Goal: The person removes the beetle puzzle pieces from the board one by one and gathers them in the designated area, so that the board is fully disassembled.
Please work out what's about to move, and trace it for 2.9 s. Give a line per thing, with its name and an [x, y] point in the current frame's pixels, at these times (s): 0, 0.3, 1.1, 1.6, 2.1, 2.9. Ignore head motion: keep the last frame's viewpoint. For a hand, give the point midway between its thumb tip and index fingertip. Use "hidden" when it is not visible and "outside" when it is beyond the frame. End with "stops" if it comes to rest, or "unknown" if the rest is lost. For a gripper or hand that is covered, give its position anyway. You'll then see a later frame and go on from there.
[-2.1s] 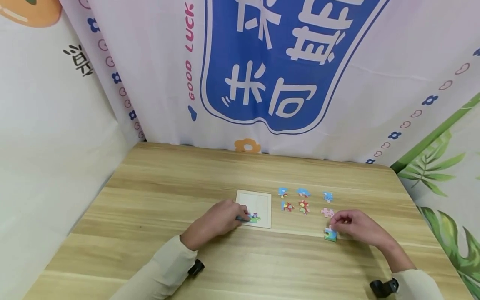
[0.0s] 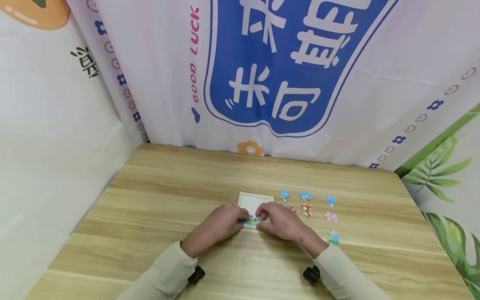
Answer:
green and multicolored puzzle piece: [254, 221] [254, 221] [254, 220] [275, 221] [306, 230] hidden
right hand: [250, 221] [250, 221] [250, 222] [271, 222] [300, 231] [285, 225]

